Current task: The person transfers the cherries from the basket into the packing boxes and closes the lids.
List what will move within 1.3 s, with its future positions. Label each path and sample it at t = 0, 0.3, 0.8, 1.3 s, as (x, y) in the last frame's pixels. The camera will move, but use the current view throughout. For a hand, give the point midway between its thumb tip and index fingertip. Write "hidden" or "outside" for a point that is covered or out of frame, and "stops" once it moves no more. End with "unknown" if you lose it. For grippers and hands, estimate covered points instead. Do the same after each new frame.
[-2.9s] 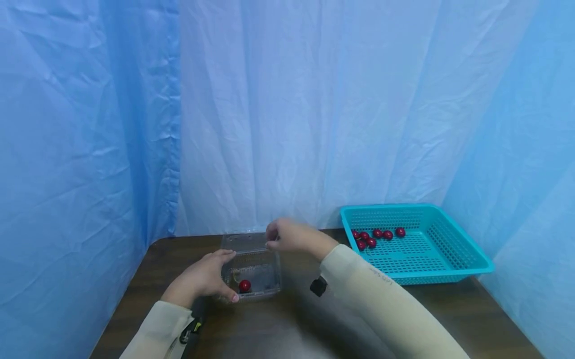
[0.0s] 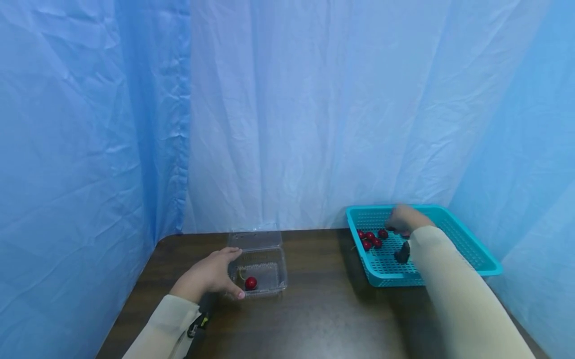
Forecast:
red cherry: hidden hidden (343, 208) (303, 228)
right hand: (386, 226) (375, 218) (335, 214) (298, 231)

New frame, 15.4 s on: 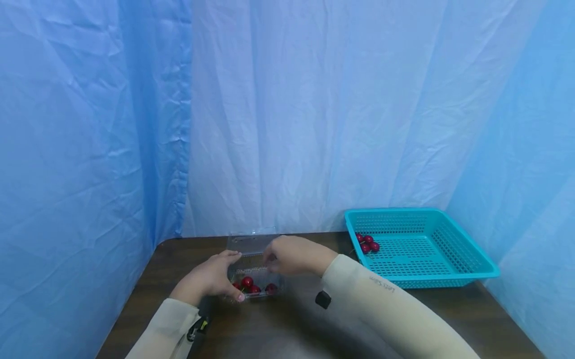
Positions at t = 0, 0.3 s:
right hand: (264, 268) (286, 241)

